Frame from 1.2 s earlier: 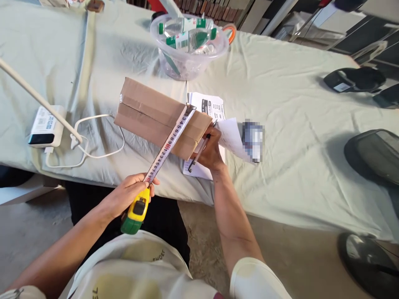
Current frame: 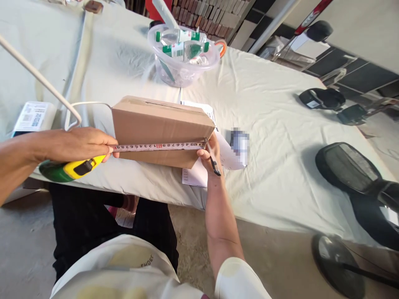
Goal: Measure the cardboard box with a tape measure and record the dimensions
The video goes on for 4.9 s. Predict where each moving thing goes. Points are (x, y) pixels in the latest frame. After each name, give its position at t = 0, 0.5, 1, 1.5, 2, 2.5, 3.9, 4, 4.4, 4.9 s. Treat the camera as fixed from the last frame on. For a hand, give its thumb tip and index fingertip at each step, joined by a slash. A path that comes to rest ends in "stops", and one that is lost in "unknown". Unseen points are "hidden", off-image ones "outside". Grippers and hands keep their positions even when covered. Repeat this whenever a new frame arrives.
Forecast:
brown cardboard box: (162, 131) (162, 132) (162, 132) (165, 124) (173, 108) (180, 103) (149, 96) stops
yellow and green tape measure: (86, 172) (76, 155) (76, 131) (82, 146) (140, 197) (144, 199) (180, 155) (179, 151) stops
pen with black cap: (213, 160) (208, 162) (209, 163) (208, 159) (213, 154) (214, 152) (206, 162) (213, 162) (224, 148) (233, 152)
white paper notebook: (198, 162) (198, 162) (198, 162) (198, 162) (198, 162) (198, 162) (198, 162) (198, 162) (200, 139) (201, 138)
right hand: (197, 152)/(196, 131) (192, 153)/(194, 135) (192, 154)/(196, 140) (194, 145)/(196, 131) (202, 138)/(201, 132) (205, 134)/(202, 133) (194, 142)/(197, 137) (199, 138)/(201, 133) (215, 132)/(213, 124) (221, 135)/(208, 134)

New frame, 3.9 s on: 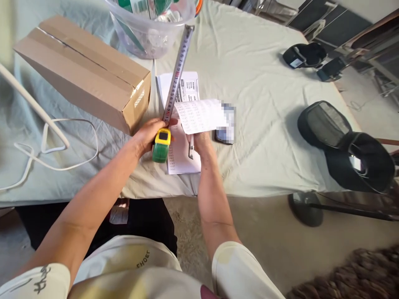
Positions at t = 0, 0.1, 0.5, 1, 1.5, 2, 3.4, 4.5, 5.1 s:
pen with black cap: (191, 147) (199, 145) (209, 128) (218, 132) (207, 136) stops
left hand: (169, 123)/(172, 124) (167, 119)/(171, 117) (168, 121)/(171, 115) (167, 122)/(172, 112) (169, 123)/(175, 113) stops
right hand: (175, 127)/(178, 121) (180, 122)/(182, 115) (196, 111)/(193, 102) (203, 114)/(190, 115) (184, 128)/(183, 133) (183, 128)/(182, 134) (185, 128)/(184, 134) stops

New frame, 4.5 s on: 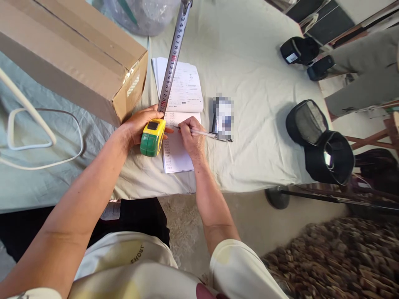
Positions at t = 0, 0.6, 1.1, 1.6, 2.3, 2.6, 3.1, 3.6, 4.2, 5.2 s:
yellow and green tape measure: (152, 137) (152, 137) (152, 137) (145, 142) (139, 154) (137, 146) (134, 149) (136, 145) (137, 143) (141, 148)
pen with black cap: (204, 134) (205, 134) (216, 135) (202, 141) (200, 150) (198, 145) (193, 149) (210, 137) (250, 129) (201, 138)
white paper notebook: (180, 115) (180, 115) (180, 115) (180, 115) (180, 115) (180, 115) (180, 115) (180, 115) (188, 106) (176, 108)
left hand: (165, 117)/(171, 107) (165, 117)/(170, 107) (163, 117)/(168, 107) (157, 120)/(161, 114) (159, 133)/(159, 128) (154, 128)/(155, 122) (153, 130)/(151, 125) (156, 124)/(155, 123) (153, 120)/(156, 118) (164, 126)/(163, 121)
right hand: (183, 123)/(182, 129) (183, 123)/(183, 129) (202, 113)/(195, 118) (204, 121)/(202, 123) (200, 140)/(204, 138) (197, 135)/(201, 135) (191, 143)/(198, 136) (211, 114)/(208, 113) (236, 98)/(230, 104) (189, 122)/(187, 120)

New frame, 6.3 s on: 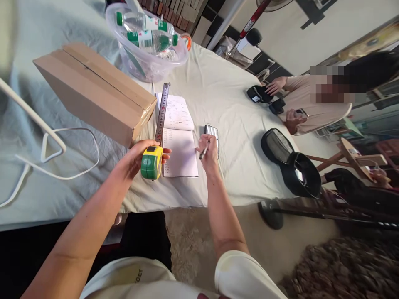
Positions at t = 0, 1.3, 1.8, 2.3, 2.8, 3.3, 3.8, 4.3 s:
brown cardboard box: (97, 94) (97, 94) (93, 91) (108, 100) (110, 114) (120, 110) (129, 111) (134, 130)
yellow and green tape measure: (152, 163) (151, 173) (110, 213) (102, 227) (99, 235) (107, 228) (96, 223) (33, 206)
pen with black cap: (204, 149) (168, 140) (143, 143) (138, 146) (155, 145) (163, 142) (172, 143) (191, 143)
left hand: (161, 146)/(161, 146) (169, 147)/(172, 148) (126, 179)/(123, 176) (112, 186)/(111, 188) (114, 190)/(113, 192) (120, 189)/(119, 191) (116, 181)/(115, 187) (87, 166)/(83, 172)
right hand: (198, 141)/(199, 138) (152, 135)/(165, 121) (126, 144)/(147, 123) (124, 144)/(143, 129) (145, 145)/(155, 132) (149, 145)/(163, 132) (158, 143)/(170, 128) (179, 142)/(175, 130)

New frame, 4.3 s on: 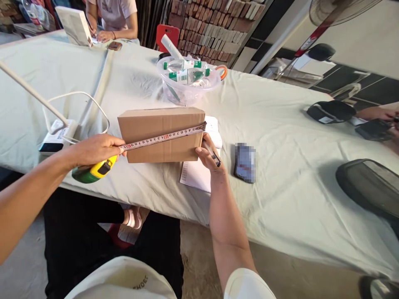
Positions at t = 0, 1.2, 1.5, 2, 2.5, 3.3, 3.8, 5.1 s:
brown cardboard box: (162, 135) (165, 137) (167, 124) (171, 113) (171, 111) (148, 111) stops
yellow and green tape measure: (95, 169) (97, 165) (97, 164) (145, 197) (144, 197) (177, 174) stops
pen with black cap: (211, 152) (210, 155) (205, 147) (205, 145) (200, 147) (226, 158) (217, 155) (217, 155)
right hand: (197, 148)/(198, 140) (196, 151)/(195, 141) (192, 140)/(196, 140) (193, 136)/(197, 140) (187, 137)/(194, 139) (210, 143)/(204, 150) (200, 143)/(199, 153) (200, 145)/(200, 154)

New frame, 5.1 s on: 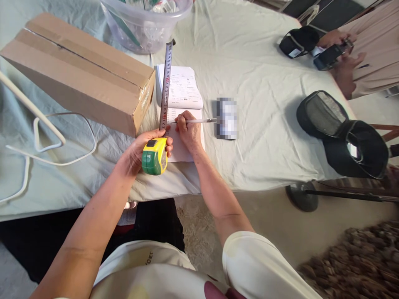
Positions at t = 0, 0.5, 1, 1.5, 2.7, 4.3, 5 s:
yellow and green tape measure: (155, 156) (155, 156) (155, 156) (155, 157) (155, 157) (153, 160) (144, 189)
pen with black cap: (199, 121) (200, 121) (201, 122) (202, 122) (213, 122) (202, 129) (183, 116)
left hand: (167, 133)/(171, 132) (167, 133)/(172, 131) (167, 134)/(172, 131) (166, 134)/(172, 132) (165, 134)/(170, 130) (164, 140)/(169, 136) (152, 157)/(157, 159)
right hand: (178, 112)/(180, 124) (180, 114)/(180, 124) (183, 116)/(182, 123) (183, 116)/(183, 124) (198, 107)/(191, 115) (199, 112)/(195, 112) (158, 106)/(173, 100)

